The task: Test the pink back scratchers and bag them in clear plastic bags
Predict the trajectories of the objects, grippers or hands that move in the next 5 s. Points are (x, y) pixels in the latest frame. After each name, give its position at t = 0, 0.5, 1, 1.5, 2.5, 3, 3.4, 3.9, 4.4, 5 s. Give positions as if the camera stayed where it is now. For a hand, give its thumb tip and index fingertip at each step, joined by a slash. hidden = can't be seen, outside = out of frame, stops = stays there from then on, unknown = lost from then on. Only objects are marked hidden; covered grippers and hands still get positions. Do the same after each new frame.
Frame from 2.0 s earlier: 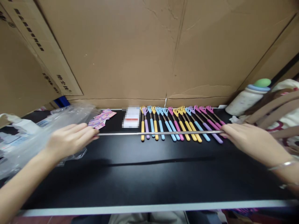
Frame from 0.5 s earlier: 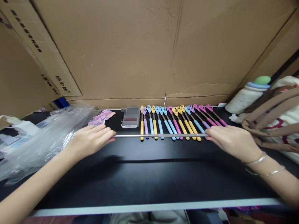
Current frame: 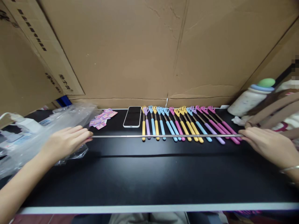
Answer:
pink telescopic back scratcher: (166, 136) (168, 136) (168, 142) (169, 140) (164, 143) (163, 143) (167, 138) (163, 132) (164, 134) (165, 142)
left hand: (90, 137)/(88, 137) (104, 135)/(107, 132) (126, 116)/(129, 113) (120, 129)/(124, 127) (82, 146)/(82, 141) (77, 145)/(77, 137) (73, 134)/(73, 130) (74, 126)/(71, 123) (64, 128)/(56, 123) (116, 141)/(112, 138)
right hand: (240, 136)/(238, 137) (234, 140)/(230, 138) (234, 142)/(230, 140) (237, 142)/(232, 139) (239, 145)/(236, 140) (256, 151)/(252, 143) unknown

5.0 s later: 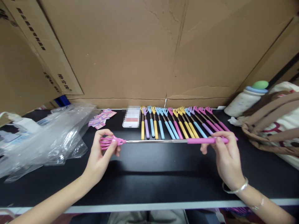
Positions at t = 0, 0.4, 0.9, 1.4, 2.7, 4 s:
pink telescopic back scratcher: (164, 141) (159, 149) (158, 145) (157, 130) (156, 137) (156, 137)
left hand: (117, 140)/(112, 137) (133, 153)/(129, 147) (134, 146)/(132, 139) (135, 128)/(135, 125) (136, 141)/(134, 132) (135, 141)/(134, 133)
right hand: (216, 137)/(214, 136) (188, 150)/(186, 152) (184, 147)/(181, 149) (179, 133)/(178, 135) (177, 139)/(177, 142) (178, 139)/(178, 143)

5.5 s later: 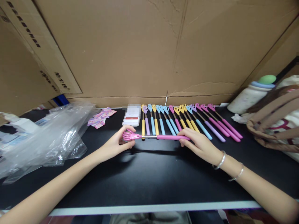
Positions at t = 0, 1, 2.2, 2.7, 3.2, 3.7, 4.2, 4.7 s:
left hand: (135, 142)/(134, 133) (135, 142)/(134, 134) (137, 142)/(135, 135) (134, 136)/(135, 134) (132, 138)/(134, 134) (129, 137)/(135, 133) (129, 137)/(135, 132) (129, 140)/(134, 134)

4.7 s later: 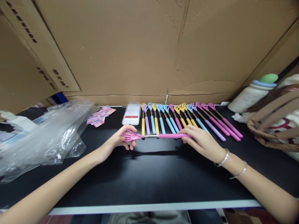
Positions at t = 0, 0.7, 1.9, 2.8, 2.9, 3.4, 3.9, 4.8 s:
pink telescopic back scratcher: (158, 136) (158, 138) (158, 146) stops
left hand: (129, 139)/(134, 132) (132, 141)/(137, 136) (133, 146)/(136, 145) (132, 143)/(135, 143) (132, 143)/(135, 142) (129, 141)/(133, 142) (130, 142)/(131, 144) (130, 143)/(128, 145)
right hand: (182, 137)/(180, 139) (181, 140)/(179, 137) (180, 147)/(180, 146) (180, 148)/(180, 147) stops

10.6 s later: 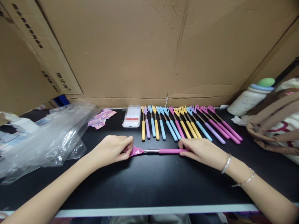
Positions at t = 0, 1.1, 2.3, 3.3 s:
left hand: (127, 148)/(125, 150) (131, 146)/(131, 149) (126, 141)/(127, 143) (122, 140)/(124, 143)

